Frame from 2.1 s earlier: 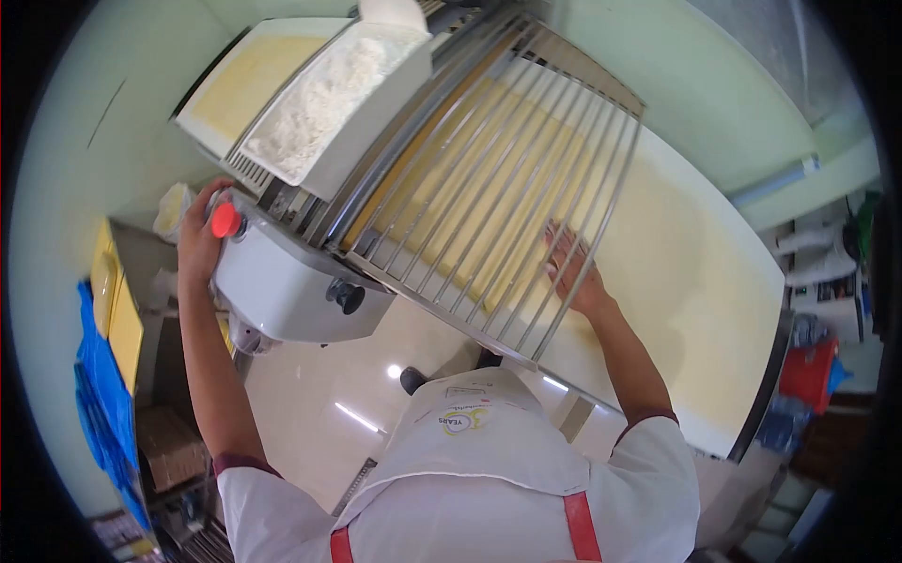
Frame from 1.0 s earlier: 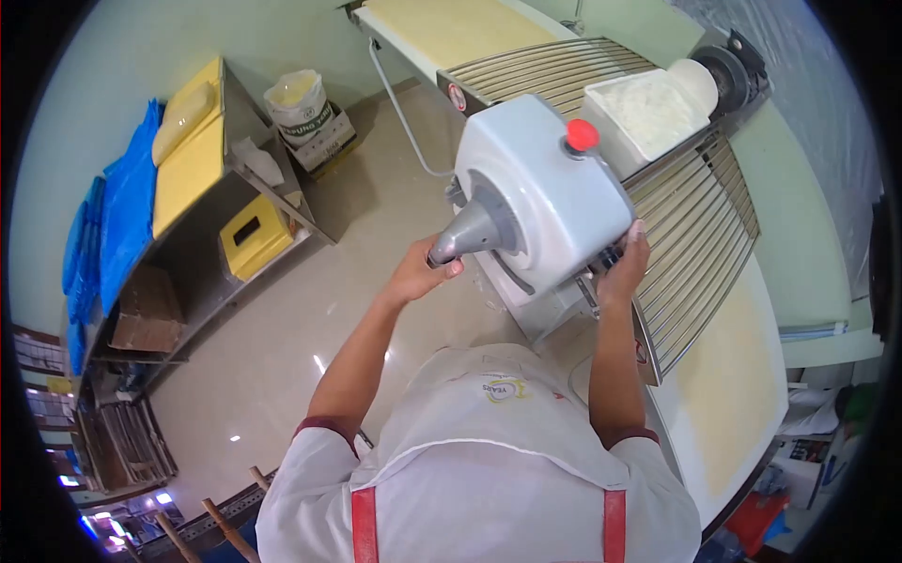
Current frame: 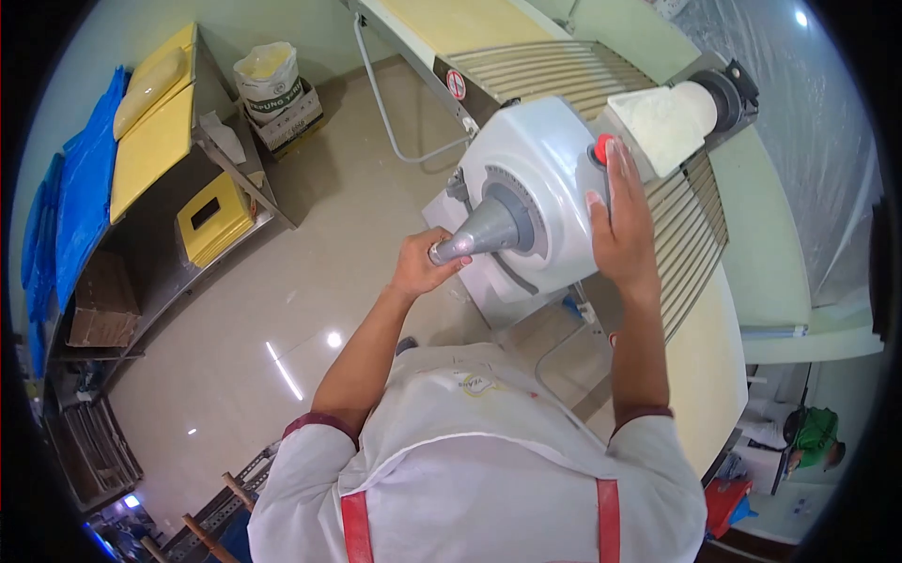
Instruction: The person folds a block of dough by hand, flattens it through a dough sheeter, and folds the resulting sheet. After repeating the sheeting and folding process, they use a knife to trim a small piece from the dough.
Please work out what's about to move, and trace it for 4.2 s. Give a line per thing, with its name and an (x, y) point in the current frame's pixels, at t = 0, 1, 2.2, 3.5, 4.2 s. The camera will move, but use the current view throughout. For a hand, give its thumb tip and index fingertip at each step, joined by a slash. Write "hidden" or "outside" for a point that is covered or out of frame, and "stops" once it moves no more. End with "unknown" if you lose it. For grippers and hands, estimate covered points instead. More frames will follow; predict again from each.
yellow dough sheet: (472, 28) (472, 28) (472, 28) (747, 342) (698, 321)
grey sheeter adjustment lever: (479, 232) (482, 232) (394, 227) stops
left hand: (468, 262)/(452, 251) (459, 252)/(444, 241) (711, 331)/(722, 312) (797, 308)/(785, 312) (727, 162)/(722, 139)
right hand: (601, 195)/(619, 145) (643, 226)/(639, 204) (686, 413)/(700, 412) (754, 400)/(760, 391) (682, 326)/(700, 313)

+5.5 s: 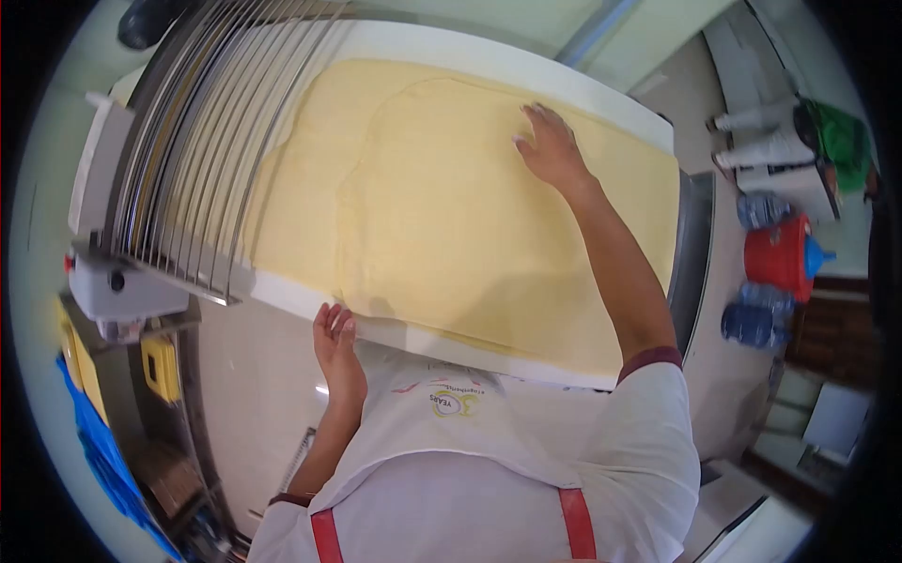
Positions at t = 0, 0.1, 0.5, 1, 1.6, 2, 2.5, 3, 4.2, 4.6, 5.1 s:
yellow dough sheet: (465, 211) (455, 213) (457, 223) (455, 226) (506, 248) (525, 250) (546, 266) (533, 261) (546, 238) (491, 236) (483, 214)
left hand: (350, 321)/(327, 303) (356, 316)/(348, 307) (361, 312)/(357, 303) (437, 317)/(436, 309) (533, 332)/(528, 323) (561, 343)/(553, 331) (595, 352)/(586, 345) (613, 366)/(615, 361) (579, 344)/(580, 338) (556, 346)/(554, 339) (480, 316)/(476, 308)
right hand: (519, 137)/(529, 109) (501, 117)/(506, 89) (479, 93)/(496, 92) (482, 87)/(498, 89) (564, 108)/(576, 115) (579, 112)/(590, 119) (612, 129)/(612, 121) (636, 149)/(644, 148) (649, 141)/(655, 151) (614, 134)/(625, 137) (533, 97)/(548, 98)

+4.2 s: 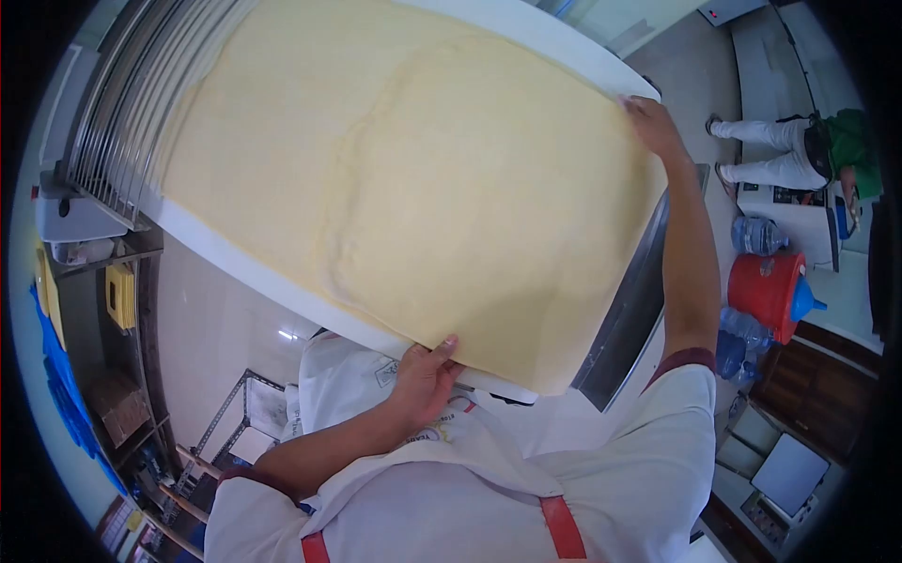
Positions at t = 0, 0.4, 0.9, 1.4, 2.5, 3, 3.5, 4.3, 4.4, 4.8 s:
yellow dough sheet: (416, 183) (367, 175) (359, 152) (368, 147) hidden (428, 169) (451, 140) (320, 133) (314, 130) (263, 129)
left hand: (451, 333)/(463, 325) (423, 327)/(431, 319) (328, 270)/(336, 261) (305, 282)/(309, 270) unknown
right hand: (619, 99)/(629, 115) (568, 79)/(587, 88) (460, 24)/(486, 29) (442, 19)/(470, 22) unknown

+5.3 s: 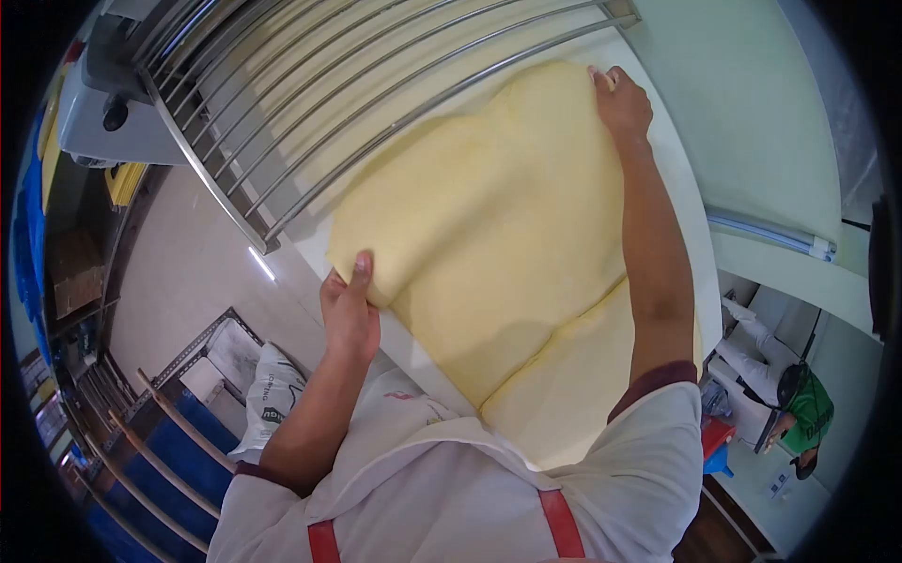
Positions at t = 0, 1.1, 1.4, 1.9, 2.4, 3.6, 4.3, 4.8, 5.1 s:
yellow dough sheet: (514, 267) (514, 331) (523, 345) (535, 301) (520, 256) (609, 344) (613, 356) (607, 357) (606, 365)
left hand: (364, 252)/(366, 238) (385, 288)/(391, 276) (404, 314)/(407, 309) (338, 248)/(346, 239) (367, 237)/(366, 226) (554, 266)/(570, 213) (590, 255)/(613, 210) (605, 247)/(629, 210) (592, 310)/(622, 287)
right hand: (592, 76)/(612, 77) (438, 250)/(458, 194) (422, 313)/(425, 260) (514, 192)/(541, 144) (598, 88)/(596, 82) (592, 296)/(607, 269) (567, 347)/(585, 332) (551, 358)/(574, 342) (544, 360)/(566, 346)

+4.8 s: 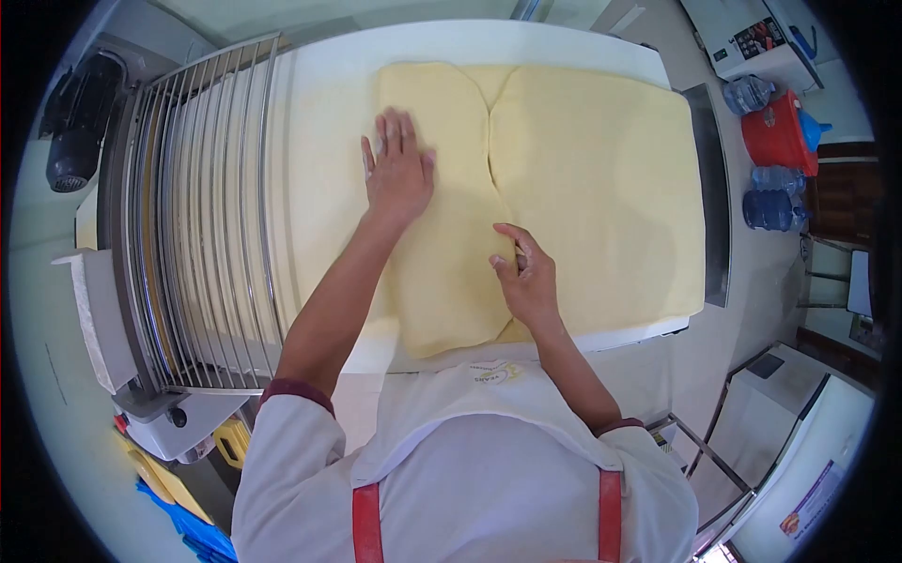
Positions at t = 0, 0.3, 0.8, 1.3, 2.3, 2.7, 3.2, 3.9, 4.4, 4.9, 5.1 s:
yellow dough sheet: (538, 204) (551, 210) (564, 226) (568, 239) (566, 235) (560, 246) (553, 236) (558, 231) (558, 221) (544, 207) (339, 266)
left hand: (430, 156)/(408, 119) (480, 195)/(477, 155) (482, 202)/(491, 168) (485, 247)/(493, 207) (446, 280)/(446, 273) (510, 300)/(504, 277) (519, 238)/(499, 249) (519, 278)/(506, 280) (480, 194)/(480, 164) (425, 196)/(393, 160) (422, 204)/(387, 171)
right hand: (494, 259)/(498, 229) (492, 267)/(496, 239) (490, 287)/(496, 262) (516, 302)/(521, 278) (519, 250)/(524, 227) (573, 227)/(579, 206) (522, 310)/(538, 263) (534, 340)/(539, 286) (505, 206)/(507, 159) unknown

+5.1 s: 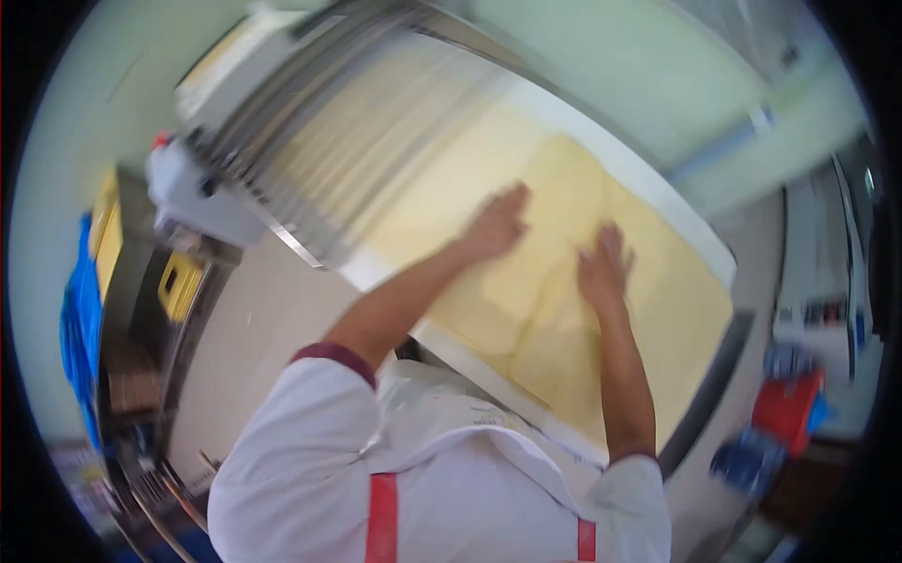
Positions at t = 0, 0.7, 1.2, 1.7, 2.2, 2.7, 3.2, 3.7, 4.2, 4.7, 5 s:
yellow dough sheet: (571, 289) (571, 289) (571, 289) (571, 289) (571, 289) (571, 289) (599, 311) (599, 311) (602, 301) (605, 309) (609, 317)
green-handled knife: hidden hidden (234, 170) (188, 171) (127, 175) (608, 319) (597, 296) (571, 366) (593, 292) (579, 316) (558, 350)
left hand: (523, 227)/(519, 190) (282, 297)/(288, 279) (226, 199)/(226, 196) (238, 173)/(243, 177) (143, 206)/(155, 206) (510, 313)/(517, 284) (576, 280)/(559, 274) (579, 272)/(562, 266) (577, 263)/(564, 262) (576, 272)/(572, 262) (561, 290)/(561, 275)
right hand: (581, 256)/(604, 230) (173, 215)/(169, 189) (160, 196)/(162, 174) (157, 198)/(156, 185) (145, 206)/(152, 172) (578, 317)/(569, 305) (587, 302)/(581, 285) (553, 370)/(561, 354) (590, 315)/(598, 285) (574, 337)/(584, 307) (551, 370)/(566, 341)

